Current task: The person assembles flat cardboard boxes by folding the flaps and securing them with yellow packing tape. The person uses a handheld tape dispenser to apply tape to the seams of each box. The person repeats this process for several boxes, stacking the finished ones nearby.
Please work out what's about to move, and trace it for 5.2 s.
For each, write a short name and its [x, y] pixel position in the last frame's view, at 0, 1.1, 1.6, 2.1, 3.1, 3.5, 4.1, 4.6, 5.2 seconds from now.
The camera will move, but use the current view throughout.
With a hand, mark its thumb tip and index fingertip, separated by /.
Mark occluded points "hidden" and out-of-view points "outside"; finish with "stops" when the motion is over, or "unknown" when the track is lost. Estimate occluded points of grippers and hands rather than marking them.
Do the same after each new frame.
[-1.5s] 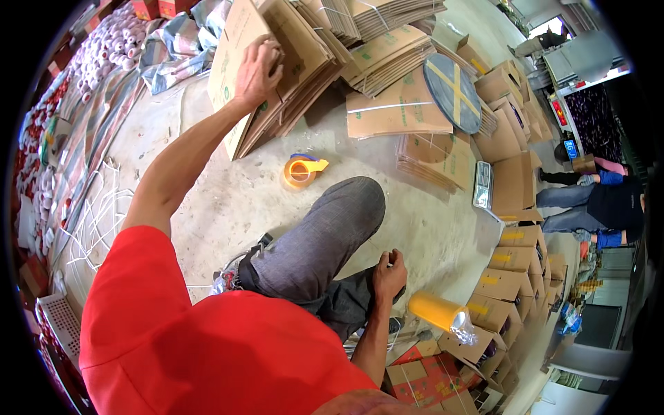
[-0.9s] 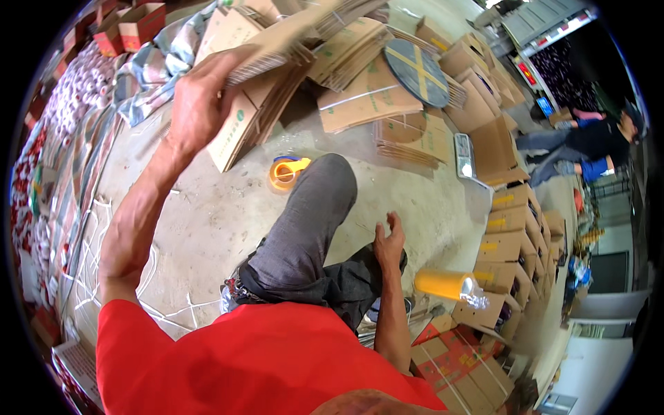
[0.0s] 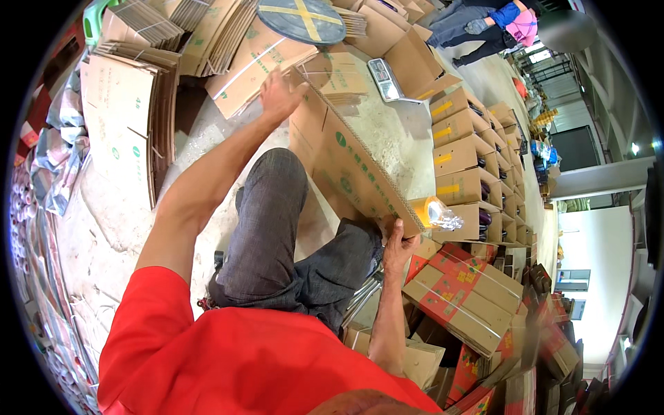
brown cardboard box with green print: [348, 166] [347, 183] [362, 176] [319, 142] [336, 148] [324, 151] [320, 146] [324, 140] [322, 147]
left hand: [303, 85]/[277, 68] [320, 123]/[305, 97] [323, 120]/[320, 124] [290, 107]/[288, 108] [322, 138]/[306, 128] [301, 126]/[302, 116] [363, 43]/[354, 46] [270, 29]/[259, 21] [284, 142]/[279, 116]
right hand: [398, 220]/[399, 217] [395, 242]/[394, 238] [408, 222]/[408, 223] [354, 165]/[362, 167] [378, 165]/[365, 166] [349, 184]/[358, 176] [354, 176]/[357, 172] [358, 176]/[361, 172] [350, 179]/[352, 175]

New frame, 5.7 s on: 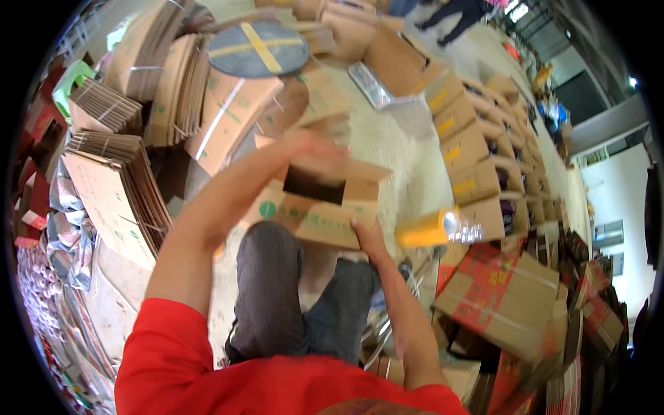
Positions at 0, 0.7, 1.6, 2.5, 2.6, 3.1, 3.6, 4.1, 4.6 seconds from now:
brown cardboard box with green print: [316, 197] [325, 209] [323, 201] [326, 197] [322, 196] [316, 211] [319, 201] stops
orange and blue tape dispenser with yellow tape: [222, 230] [222, 230] [222, 230] [222, 230] [221, 231] [215, 237] [206, 205] [357, 186] [354, 190]
left hand: [339, 150]/[344, 140] [346, 202]/[352, 175] [543, 254]/[562, 215] [220, 255]/[212, 244] [226, 246]/[217, 233] [211, 232]/[210, 222] [204, 213]/[206, 199] [359, 212]/[353, 179] [358, 215]/[355, 182]
right hand: [353, 219]/[359, 209] [374, 221]/[376, 215] [368, 213]/[367, 209] [385, 210]/[376, 212] [382, 208]/[374, 210] [375, 219]/[370, 221] [376, 212]/[372, 213] [376, 210]/[370, 209] [384, 210]/[393, 209]

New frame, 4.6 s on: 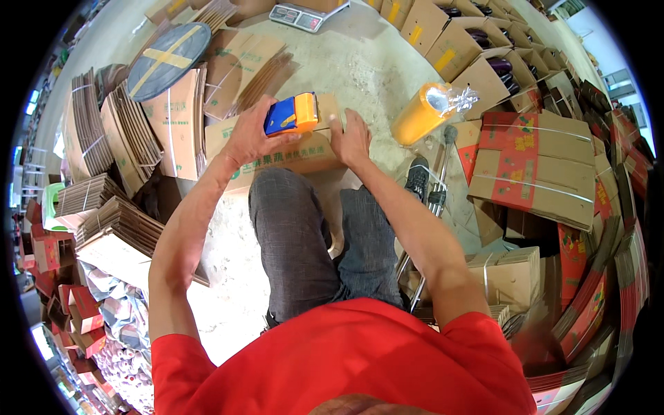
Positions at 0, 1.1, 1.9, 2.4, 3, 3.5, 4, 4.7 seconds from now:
brown cardboard box with green print: [278, 145] [278, 152] [278, 152] [278, 152] [278, 152] [289, 142] [313, 109] [280, 142]
orange and blue tape dispenser with yellow tape: [292, 115] [301, 111] [322, 114] [316, 120] [325, 129] [316, 140] [307, 146] [328, 143]
left hand: [300, 137]/[279, 109] [301, 130]/[282, 104] [305, 135]/[322, 94] [301, 129]/[317, 102] [313, 129]/[318, 110] [306, 134]/[324, 107] [307, 136]/[327, 110] [307, 134]/[322, 117]
right hand: [335, 115]/[348, 108] [326, 101]/[320, 118] [351, 107]/[347, 119] [400, 112]/[397, 126] [382, 135]/[379, 144] [337, 154]/[337, 164] [347, 98]/[336, 91] [337, 136]/[340, 131]

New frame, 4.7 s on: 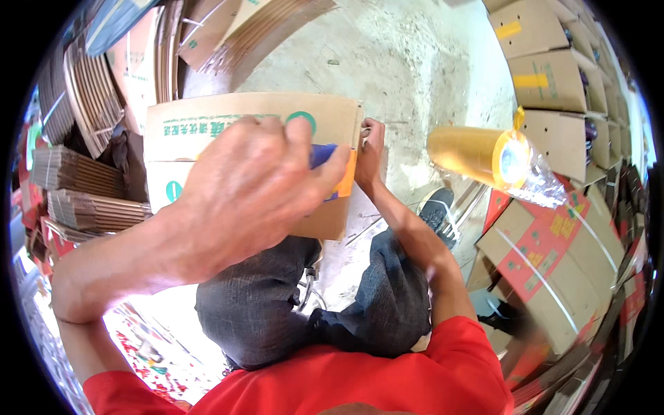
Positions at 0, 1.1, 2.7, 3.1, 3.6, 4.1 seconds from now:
brown cardboard box with green print: [254, 156] [223, 200] [294, 147] [306, 136] [308, 145] [295, 133]
orange and blue tape dispenser with yellow tape: [330, 171] [256, 156] [182, 171] [201, 160] [208, 185] [202, 189]
left hand: [290, 182]/[326, 150] [264, 153]/[273, 136] [198, 178]/[188, 158] [207, 166]/[213, 144] [217, 175]/[220, 158] [239, 159]/[216, 79]
right hand: [354, 131]/[362, 121] [347, 170]/[348, 148] [411, 123]/[407, 121] [414, 119]/[411, 120] [418, 129]/[412, 124] [425, 126]/[422, 120]

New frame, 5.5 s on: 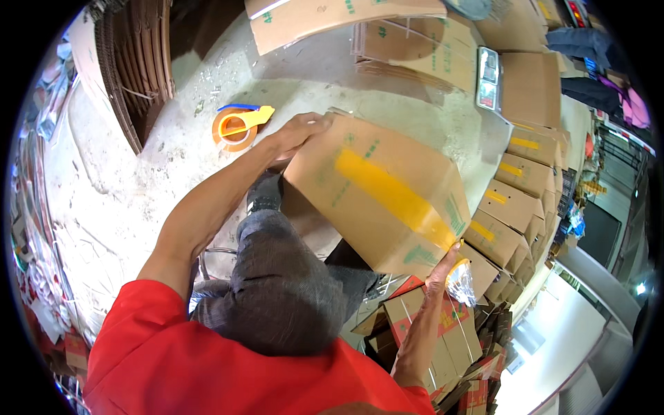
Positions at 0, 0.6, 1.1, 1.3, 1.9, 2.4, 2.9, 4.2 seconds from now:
brown cardboard box with green print: [379, 192] [560, 305] hidden hidden hidden hidden hidden hidden
brown cardboard box with green print: [88, 67] [88, 67] [88, 67] [88, 67] [88, 67] [76, 72] [74, 65] hidden
left hand: [330, 124]/[332, 125] [445, 365]/[466, 358] unknown
right hand: [458, 243]/[443, 233] [415, 272]/[417, 260] [365, 278]/[380, 271] [371, 280]/[384, 275] [353, 242]/[366, 232] [361, 239]/[373, 230] [356, 228]/[369, 217] [443, 305]/[501, 303]

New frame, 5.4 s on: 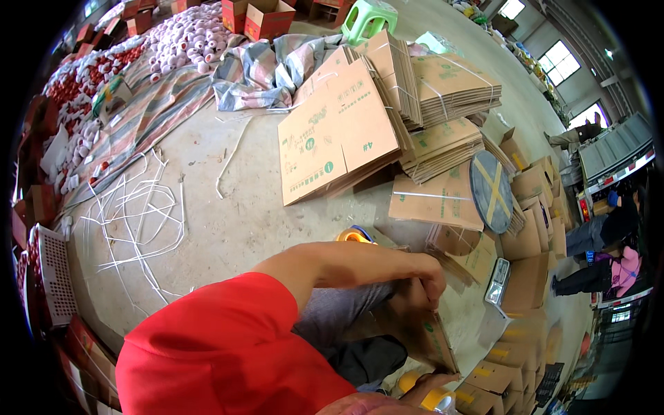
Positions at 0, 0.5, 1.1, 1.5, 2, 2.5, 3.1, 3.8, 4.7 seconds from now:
brown cardboard box with green print: [420, 322] [418, 332] [413, 332] [413, 334] [423, 330] [440, 335] [437, 329] [444, 323] [444, 336]
left hand: [431, 308]/[423, 303] [428, 312]/[417, 304] [419, 296]/[410, 286] [418, 303]/[409, 298] [430, 300]/[421, 289] [442, 297]/[439, 291] [463, 271]/[472, 241] [466, 278]/[466, 261] [429, 328]/[430, 308]
right hand: [462, 375]/[458, 365] [455, 375]/[454, 368] [444, 389]/[440, 382] [451, 390]/[447, 385] [452, 388]/[450, 384] [448, 379]/[446, 374] [450, 372]/[452, 377] [438, 372]/[436, 378] [440, 358]/[435, 354]

